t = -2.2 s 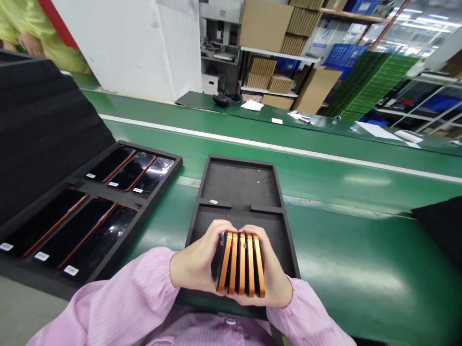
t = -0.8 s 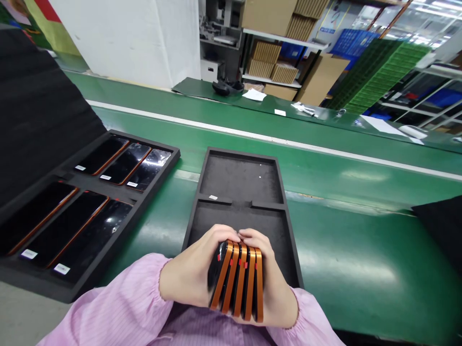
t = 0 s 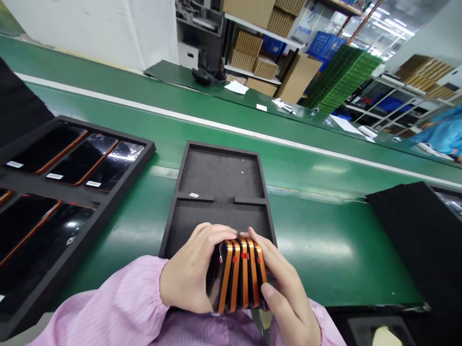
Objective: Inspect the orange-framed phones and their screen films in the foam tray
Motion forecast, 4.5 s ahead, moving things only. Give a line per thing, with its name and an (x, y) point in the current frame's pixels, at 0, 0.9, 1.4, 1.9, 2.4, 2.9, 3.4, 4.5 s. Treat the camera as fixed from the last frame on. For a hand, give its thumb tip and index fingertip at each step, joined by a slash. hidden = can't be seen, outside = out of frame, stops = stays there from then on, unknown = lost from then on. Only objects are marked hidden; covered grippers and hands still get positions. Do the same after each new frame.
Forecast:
stack of orange-framed phones: (240, 274) (235, 276) (223, 276) (221, 276) (222, 255) (216, 250) (211, 251) (210, 240)
left hand: (237, 302)/(240, 238) (231, 303)/(239, 238) (218, 313)/(227, 237) (216, 294)/(227, 235) (211, 289)/(221, 280) (205, 269)/(215, 270) (169, 268)/(205, 228) (208, 201)/(212, 196)
right hand: (261, 282)/(252, 237) (265, 290)/(250, 241) (233, 319)/(240, 242) (219, 296)/(229, 245) (237, 289)/(225, 293) (226, 286)/(213, 272) (223, 326)/(230, 245) (221, 207)/(219, 200)

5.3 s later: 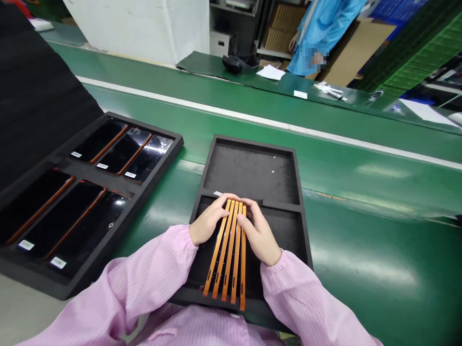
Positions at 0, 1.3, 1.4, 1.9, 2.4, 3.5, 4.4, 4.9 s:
stack of orange-framed phones: (230, 252) (235, 260) (234, 261) (234, 263) (235, 256) stops
left hand: (228, 212)/(239, 203) (229, 218)/(245, 207) (229, 222)/(245, 208) (232, 232)/(249, 213) (228, 221)/(244, 207) (227, 217)/(245, 206) (224, 205)/(239, 205) (225, 206)/(239, 205)
right hand: (238, 213)/(237, 201) (254, 211)/(244, 209) (254, 216)/(244, 211) (248, 231)/(244, 211) (246, 217)/(241, 208) (251, 226)/(243, 207) (250, 218)/(239, 206) (250, 217)/(239, 205)

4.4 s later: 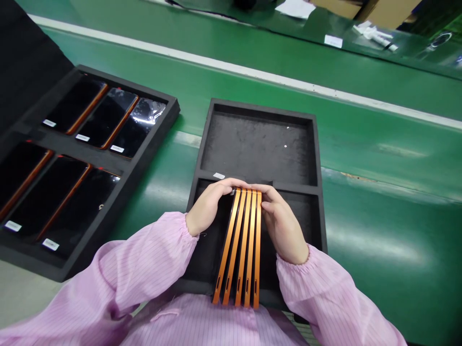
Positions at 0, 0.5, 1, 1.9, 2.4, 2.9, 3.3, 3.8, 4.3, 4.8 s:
stack of orange-framed phones: (241, 245) (241, 246) (241, 245) (242, 246) (242, 247) (236, 245) (243, 248) (241, 247) (240, 256) (262, 277)
left hand: (230, 187)/(249, 187) (231, 188)/(249, 187) (230, 187)/(249, 187) (229, 187)/(251, 186) (230, 189)/(252, 187) (230, 191)/(245, 188) (229, 194)/(251, 189) (230, 195)/(245, 182) (226, 208)/(235, 191) outside/(236, 231)
right hand: (261, 202)/(249, 188) (261, 202)/(248, 187) (261, 201)/(249, 188) (262, 200)/(250, 188) (262, 200)/(249, 187) (258, 203)/(244, 189) (254, 204)/(249, 187) (234, 257)/(267, 185) (257, 237)/(256, 201) (243, 319)/(306, 238)

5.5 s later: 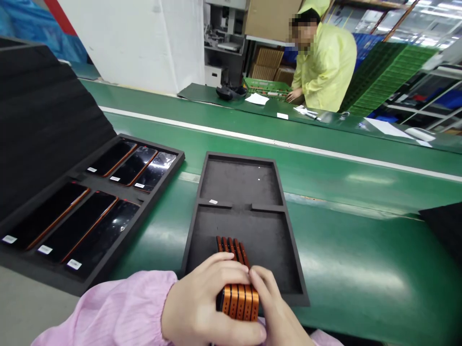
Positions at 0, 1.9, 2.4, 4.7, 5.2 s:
stack of orange-framed phones: (237, 284) (228, 209) (247, 206) hidden (265, 181)
left hand: (248, 344)/(267, 316) (223, 280)/(230, 282) (271, 300)/(278, 300) unknown
right hand: (247, 321)/(246, 272) (238, 160)/(238, 163) (247, 167)/(246, 172) unknown

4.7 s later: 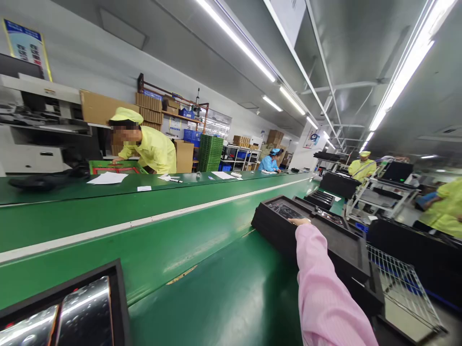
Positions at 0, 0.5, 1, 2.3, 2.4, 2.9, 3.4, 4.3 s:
black foam tray: (58, 327) (58, 327) outside outside outside (137, 344) (256, 294) (267, 285)

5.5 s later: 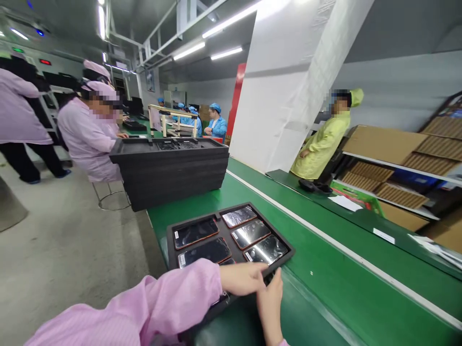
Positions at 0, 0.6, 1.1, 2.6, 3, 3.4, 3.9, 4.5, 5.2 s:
black foam tray: (227, 250) (229, 258) (291, 326) (281, 240) (279, 237) (277, 234) (278, 240) (289, 295) (288, 299)
clear screen film with label: (238, 216) (238, 216) (238, 216) hidden hidden hidden hidden (276, 233) (281, 233)
left hand: (260, 284)/(266, 263) (213, 226)/(206, 225) (264, 256)/(259, 259) (289, 245)/(295, 233) unknown
right hand: (256, 273)/(276, 264) (268, 272)/(284, 263) outside unknown

